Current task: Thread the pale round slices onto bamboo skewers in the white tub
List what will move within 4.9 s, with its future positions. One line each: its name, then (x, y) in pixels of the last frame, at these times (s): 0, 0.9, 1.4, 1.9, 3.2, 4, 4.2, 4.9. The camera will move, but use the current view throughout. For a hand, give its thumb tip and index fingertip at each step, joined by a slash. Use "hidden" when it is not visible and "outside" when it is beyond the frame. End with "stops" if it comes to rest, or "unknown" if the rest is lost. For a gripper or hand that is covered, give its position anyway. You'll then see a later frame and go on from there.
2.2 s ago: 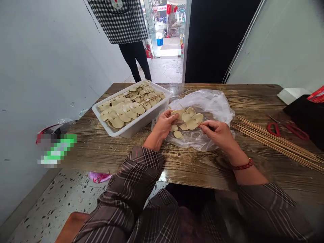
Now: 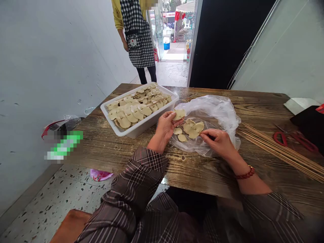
bamboo skewer with pale slices: (193, 128) (194, 127) (194, 126) (194, 126) (192, 124) (212, 105) stops
pale oval slice: (179, 115) (182, 113) (187, 115) (186, 113) (186, 112) (210, 97) stops
left hand: (178, 113)/(173, 114) (181, 114)/(176, 114) (186, 116)/(181, 116) (189, 118)/(184, 116) (189, 114)/(188, 114) (184, 115)/(183, 115) (181, 117)/(182, 118) (202, 126)/(200, 126)
right hand: (201, 135)/(199, 138) (201, 134)/(199, 137) (202, 133)/(199, 136) (201, 132)/(199, 136) (202, 132)/(197, 133) (219, 121)/(214, 119) stops

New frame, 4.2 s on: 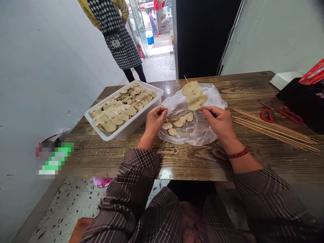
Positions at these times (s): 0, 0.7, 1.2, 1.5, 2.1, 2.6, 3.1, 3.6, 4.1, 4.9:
bamboo skewer with pale slices: (194, 96) (195, 95) (196, 93) (190, 99) (178, 116) stops
pale oval slice: (190, 88) (191, 86) (192, 84) (186, 92) (172, 111) stops
pale round slice: hidden hidden (180, 111) (177, 112) (162, 106) (159, 105) (160, 105) stops
left hand: (168, 113)/(169, 113) (191, 117)/(189, 118) (179, 108)/(177, 109) (175, 110)/(174, 110) (163, 107)/(158, 108) (159, 106)/(154, 107) (160, 107)/(156, 107) (164, 108)/(161, 108) stops
right hand: (203, 110)/(199, 109) (203, 109)/(198, 108) (204, 108)/(198, 109) (200, 112)/(195, 112) (192, 124)/(188, 124) stops

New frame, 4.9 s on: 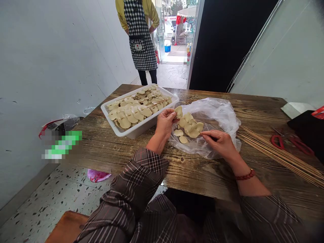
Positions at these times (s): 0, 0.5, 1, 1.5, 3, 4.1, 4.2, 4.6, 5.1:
bamboo skewer with pale slices: (190, 125) (190, 125) (190, 124) (186, 123) (188, 120) (206, 111) (204, 111) stops
pale oval slice: (186, 119) (186, 120) (185, 118) (183, 118) (186, 116) (204, 107) (202, 108) stops
pale round slice: (178, 112) (179, 113) (181, 112) (177, 111) (182, 110) (202, 100) (200, 101) (197, 104) (200, 102)
translucent plastic bag: (205, 126) (205, 126) (205, 126) (205, 126) (205, 126) (205, 126) (205, 126) (205, 126) (196, 129)
left hand: (179, 113)/(175, 112) (180, 114)/(175, 113) (181, 111)/(179, 112) (181, 111)/(181, 112) (195, 120)/(193, 118) (184, 151)/(186, 150) (183, 159)/(185, 158) (173, 134)/(175, 129) (166, 133)/(163, 119)
right hand: (203, 136)/(199, 136) (203, 136)/(199, 136) (202, 135)/(198, 135) (200, 136)/(196, 137) (199, 134)/(195, 136) (210, 126)/(207, 127) (209, 127)/(206, 128) (207, 127)/(203, 130) (208, 125)/(203, 128)

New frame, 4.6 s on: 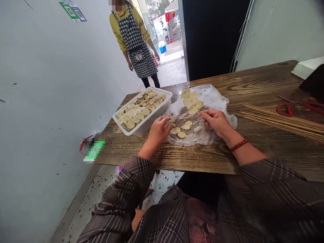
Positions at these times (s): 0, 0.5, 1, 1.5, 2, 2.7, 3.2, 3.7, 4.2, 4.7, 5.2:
bamboo skewer with pale slices: (191, 101) (193, 100) (202, 89) (203, 89) (201, 91) (198, 93) (196, 95) (194, 101) (195, 101) (189, 100) (188, 104)
pale oval slice: (190, 99) (191, 97) (202, 86) (202, 86) (200, 88) (196, 89) (194, 92) (192, 98) (193, 97) (187, 96) (185, 100)
pale round slice: (185, 94) (187, 91) (199, 79) (199, 79) (198, 81) (193, 82) (191, 85) (188, 93) (189, 92) (182, 91) (179, 95)
small pale round slice: hidden hidden hidden hidden hidden hidden hidden hidden (188, 112) (181, 114) (173, 110)
translucent plastic bag: (197, 117) (194, 117) (205, 110) (206, 112) (211, 115) (205, 115) (198, 114) stops
left hand: (172, 126)/(173, 121) (168, 126)/(163, 116) (172, 110)/(176, 98) (174, 113)/(178, 105) (177, 113)/(185, 114) (175, 120)/(178, 115) (186, 131)/(184, 125) (181, 131)/(184, 125) (186, 112)/(186, 113) (181, 112)/(180, 112) (174, 109)/(172, 110)
right hand: (199, 113)/(198, 116) (200, 111)/(198, 114) (206, 104)/(203, 108) (208, 104)/(205, 107) (206, 104)/(204, 108) (205, 106)/(202, 109) (204, 108)/(201, 111) (201, 111)/(199, 114) (201, 110)/(200, 114) (200, 113)/(198, 115) (200, 116)/(198, 118)

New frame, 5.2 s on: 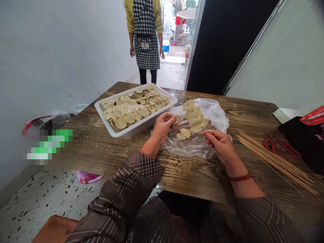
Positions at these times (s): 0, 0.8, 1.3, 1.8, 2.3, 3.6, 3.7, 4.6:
bamboo skewer with pale slices: (195, 117) (195, 118) (196, 118) (196, 117) (194, 127) (191, 129) stops
pale oval slice: (192, 112) (192, 114) (193, 113) (193, 113) (190, 122) (187, 125) stops
pale round slice: (188, 105) (187, 108) (189, 107) (188, 107) (184, 117) (181, 120) stops
small pale round slice: hidden hidden hidden (182, 131) (174, 115) stops
left hand: (179, 118)/(175, 118) (180, 130)/(183, 131) (176, 124)/(177, 124) (178, 131)/(177, 132) (175, 115)/(171, 115) (178, 115)/(174, 116) (178, 116)/(175, 116) (175, 116)/(172, 116)
right hand: (205, 133)/(201, 134) (206, 134)/(202, 134) (206, 133)/(202, 134) (206, 132)/(202, 134) (209, 142)/(205, 142) (206, 142)/(201, 142) stops

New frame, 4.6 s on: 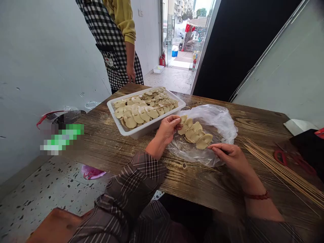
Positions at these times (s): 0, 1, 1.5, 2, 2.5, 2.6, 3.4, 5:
bamboo skewer with pale slices: (196, 134) (196, 133) (196, 133) (194, 132) (194, 132) (194, 132) (193, 133) (145, 94)
left hand: (184, 119)/(180, 119) (186, 122)/(182, 122) (188, 118)/(191, 118) (187, 118)/(190, 118) (188, 119)/(190, 119) (185, 117)/(188, 118) (190, 124)/(191, 125) unknown
right hand: (212, 148)/(208, 149) (210, 147)/(205, 148) (209, 148)/(204, 147) (207, 148)/(203, 147) (207, 147)/(202, 147) (207, 146)/(202, 146) (205, 150)/(202, 149) (144, 95)/(145, 98)

